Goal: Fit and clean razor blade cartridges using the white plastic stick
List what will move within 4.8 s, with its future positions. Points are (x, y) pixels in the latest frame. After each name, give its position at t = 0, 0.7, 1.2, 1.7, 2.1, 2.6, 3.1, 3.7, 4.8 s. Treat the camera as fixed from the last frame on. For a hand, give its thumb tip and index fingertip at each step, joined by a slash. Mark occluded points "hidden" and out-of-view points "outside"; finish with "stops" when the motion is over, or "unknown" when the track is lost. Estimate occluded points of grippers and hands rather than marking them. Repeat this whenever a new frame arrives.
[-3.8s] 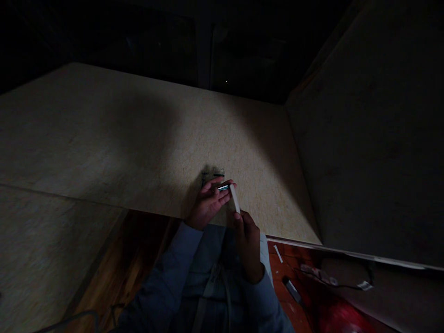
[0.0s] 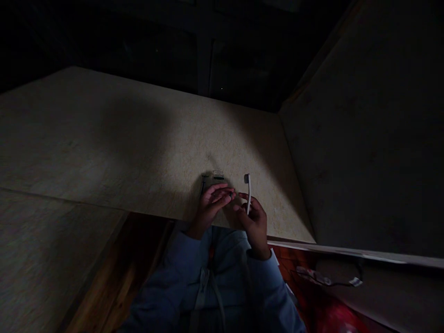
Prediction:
white plastic brush stick: (250, 195) (246, 193) (246, 190) (244, 191) (246, 191) (236, 193) (240, 191) (238, 194) (230, 201)
razor blade cartridge: (231, 195) (229, 194) (229, 197) (229, 198) (229, 197) (228, 195) (228, 196) (229, 197) (222, 195)
left hand: (229, 198)/(226, 186) (225, 194)/(225, 186) (226, 193)/(233, 198) (224, 193)/(231, 210) (222, 193)/(231, 208) (222, 190)/(228, 201) (223, 192)/(231, 199) (225, 196)/(231, 201) (222, 194)/(225, 190)
right hand: (235, 206)/(237, 197) (233, 199)/(233, 194) (233, 200)/(230, 199) (232, 202)/(229, 198) (230, 199)/(230, 191) (227, 200)/(226, 195) (227, 199)/(227, 195) (228, 201)/(226, 198) (234, 212)/(230, 223)

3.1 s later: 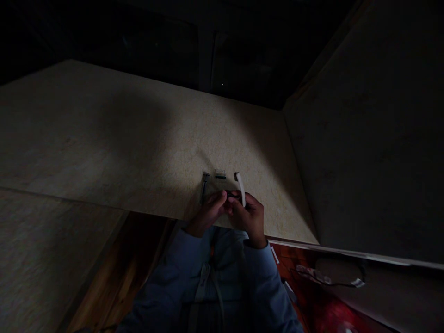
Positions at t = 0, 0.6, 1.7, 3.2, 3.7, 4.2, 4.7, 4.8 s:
white plastic brush stick: (243, 191) (241, 195) (232, 201) (228, 203) (232, 202) (235, 201) stops
left hand: (225, 192)/(233, 199) (227, 196)/(233, 201) (224, 193)/(227, 190) stops
right hand: (230, 199)/(229, 195) (230, 202)/(229, 198) (237, 213)/(232, 223) (233, 214)/(227, 224) (237, 213)/(230, 222) (239, 212)/(232, 218) stops

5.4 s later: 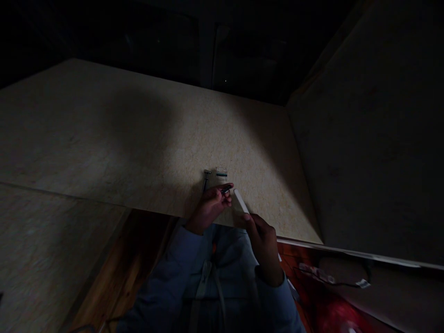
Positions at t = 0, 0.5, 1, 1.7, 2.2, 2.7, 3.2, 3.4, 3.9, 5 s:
white plastic brush stick: (242, 203) (239, 200) (241, 203) (239, 201) (238, 207) (232, 208) (246, 201) (242, 202) (236, 206) (262, 199)
razor blade cartridge: (226, 191) (227, 192) (227, 191) (228, 193) (227, 194) (228, 196) (228, 196) (229, 196) (228, 197) (235, 195)
left hand: (221, 192)/(231, 186) (224, 195)/(231, 188) (222, 193)/(232, 187) (223, 195)/(232, 188) (222, 195)/(231, 189) (223, 198)/(232, 190) (223, 198)/(232, 190) (224, 199)/(232, 189) (226, 199)/(233, 190) (235, 200)/(235, 191)
right hand: (246, 216)/(240, 222) (243, 214)/(236, 220) (246, 216)/(240, 225) (243, 214)/(239, 227) (244, 218)/(238, 230) (239, 220)/(235, 233) (249, 214)/(239, 222) (247, 215)/(238, 225) (241, 217)/(235, 228) (264, 209)/(256, 219)

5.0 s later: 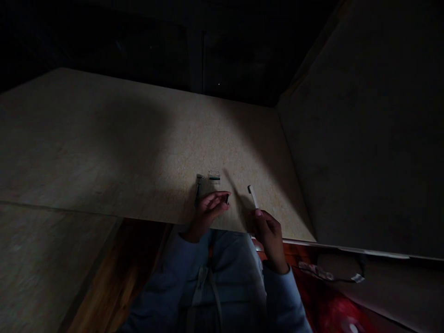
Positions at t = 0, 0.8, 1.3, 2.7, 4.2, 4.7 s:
white plastic brush stick: (255, 201) (259, 196) (296, 201) (294, 197) (297, 208) (297, 208)
razor blade cartridge: (228, 199) (237, 204) (271, 200) (284, 202) (289, 201) (289, 201)
left hand: (227, 203)/(228, 194) (242, 211)/(235, 200) (276, 205)/(272, 196) (285, 206)/(284, 196) (194, 189)/(193, 183) (194, 190)/(193, 183)
right hand: (256, 211)/(250, 221) (264, 209)/(255, 219) (301, 214)/(293, 207) (295, 213)/(288, 205) (216, 180)/(213, 178) (215, 182)/(215, 182)

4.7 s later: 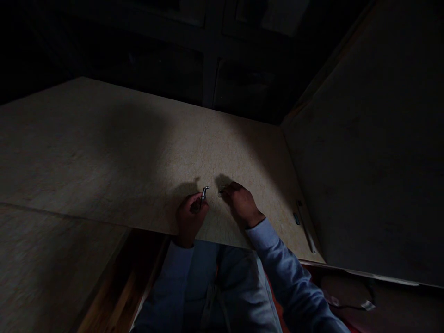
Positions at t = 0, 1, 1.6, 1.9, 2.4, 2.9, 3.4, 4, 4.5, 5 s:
metal razor handle: (203, 196) (210, 197) (223, 199) (222, 204) (227, 209) (228, 209) (226, 213) (227, 219) (228, 218) (230, 217)
razor blade cartridge: (223, 191) (234, 198) (237, 204) (235, 203) (241, 210) (242, 208) (243, 204) (240, 211) stops
left hand: (205, 202)/(203, 195) (213, 201)/(209, 201) (234, 199)/(231, 198) (232, 198)/(229, 205) (238, 204)/(232, 216) (237, 203)/(233, 215) (225, 204)/(232, 215) (229, 212)/(230, 225) (231, 214)/(230, 226) (231, 216)/(234, 226)
right hand: (224, 194)/(223, 194) (234, 196)/(233, 199) (236, 202)/(232, 203) (238, 210)/(234, 199) (242, 222)/(234, 200) (242, 221)/(237, 201) (242, 214)/(237, 196) (242, 223)/(233, 204) stops

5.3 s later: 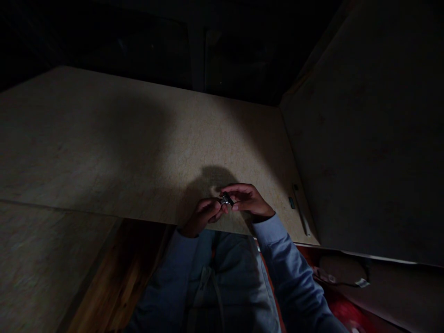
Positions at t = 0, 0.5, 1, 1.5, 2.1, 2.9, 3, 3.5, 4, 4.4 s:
metal razor handle: (219, 204) (219, 204) (220, 205) (219, 204) (220, 204) (220, 204) (221, 202) (224, 203) (272, 204) (271, 198)
razor blade cartridge: (229, 199) (229, 199) (229, 199) (230, 199) (231, 200) (229, 199) (229, 198) (232, 196) (271, 189) (272, 186)
left hand: (219, 202)/(225, 213) (219, 203)/(225, 214) (221, 205)/(226, 214) (223, 206)/(225, 213) (220, 204)/(225, 213) (219, 201)/(225, 210) (218, 201)/(224, 209) (226, 204)/(227, 212) (279, 197)/(274, 200) (277, 194)/(275, 198)
right hand: (231, 211)/(222, 191) (231, 212)/(223, 191) (232, 212)/(223, 192) (231, 211)/(224, 191) (232, 212)/(224, 193) (233, 196)/(229, 193) (234, 194)/(230, 190) (235, 210)/(232, 200) (273, 218)/(273, 207) (274, 208)/(270, 203)

